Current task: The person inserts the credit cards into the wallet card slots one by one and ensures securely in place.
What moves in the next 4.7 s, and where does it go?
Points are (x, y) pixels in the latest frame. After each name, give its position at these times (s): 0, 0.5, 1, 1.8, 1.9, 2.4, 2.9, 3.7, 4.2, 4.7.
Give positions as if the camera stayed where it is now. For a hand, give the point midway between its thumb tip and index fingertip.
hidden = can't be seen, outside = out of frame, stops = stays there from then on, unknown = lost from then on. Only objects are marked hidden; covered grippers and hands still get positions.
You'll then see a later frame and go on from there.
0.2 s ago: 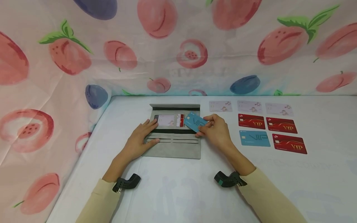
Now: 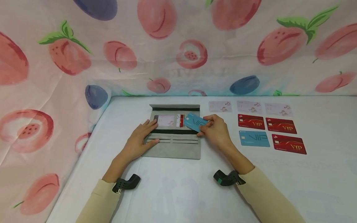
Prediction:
blue VIP card: (196, 123) (194, 123) (193, 122) (192, 120) (192, 120) (191, 120) (189, 120) (187, 120) stops
right hand: (202, 122) (201, 121) (200, 119) (200, 118) (200, 118) (197, 121) (192, 122) (188, 121) stops

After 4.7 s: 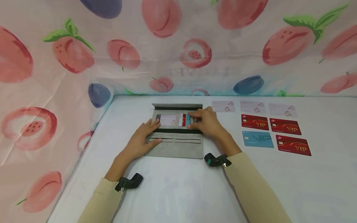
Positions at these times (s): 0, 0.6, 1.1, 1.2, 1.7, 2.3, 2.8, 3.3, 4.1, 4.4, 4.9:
right hand: (189, 120) (188, 119) (189, 120) (189, 120) (188, 122) (194, 118) (222, 109) (233, 107) stops

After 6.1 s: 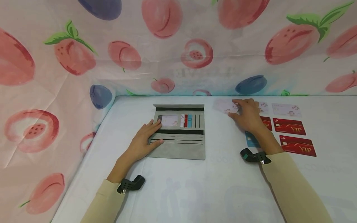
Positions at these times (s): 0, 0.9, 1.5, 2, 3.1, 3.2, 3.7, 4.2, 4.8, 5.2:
pale pink floral card: (225, 107) (224, 107) (210, 118) (206, 121) (203, 123) (203, 123) (202, 123) (202, 122) stops
right hand: (232, 107) (228, 106) (214, 117) (210, 120) (207, 123) (207, 123) (206, 122) stops

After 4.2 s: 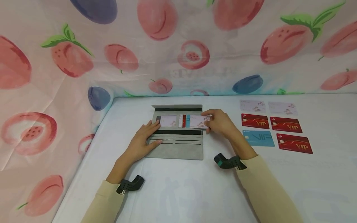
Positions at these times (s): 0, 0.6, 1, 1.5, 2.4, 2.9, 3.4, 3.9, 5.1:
pale pink floral card: (200, 122) (199, 121) (198, 121) (197, 121) (194, 121) (195, 121) (193, 120) stops
right hand: (204, 119) (205, 118) (204, 120) (202, 120) (197, 121) (199, 121) (196, 121) (193, 121) (192, 120)

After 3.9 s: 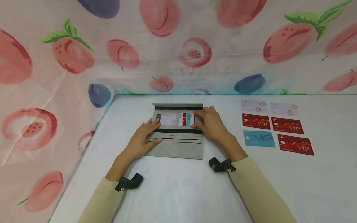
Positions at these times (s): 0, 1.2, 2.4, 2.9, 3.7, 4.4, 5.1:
right hand: (193, 120) (192, 119) (245, 122) (273, 135) (272, 138) stops

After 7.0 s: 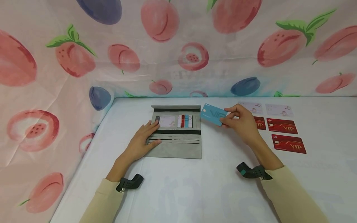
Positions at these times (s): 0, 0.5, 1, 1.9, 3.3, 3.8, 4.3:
blue VIP card: (214, 115) (206, 119) (204, 121) (203, 124) (202, 122) stops
right hand: (224, 114) (214, 119) (212, 122) (209, 123) (212, 120) stops

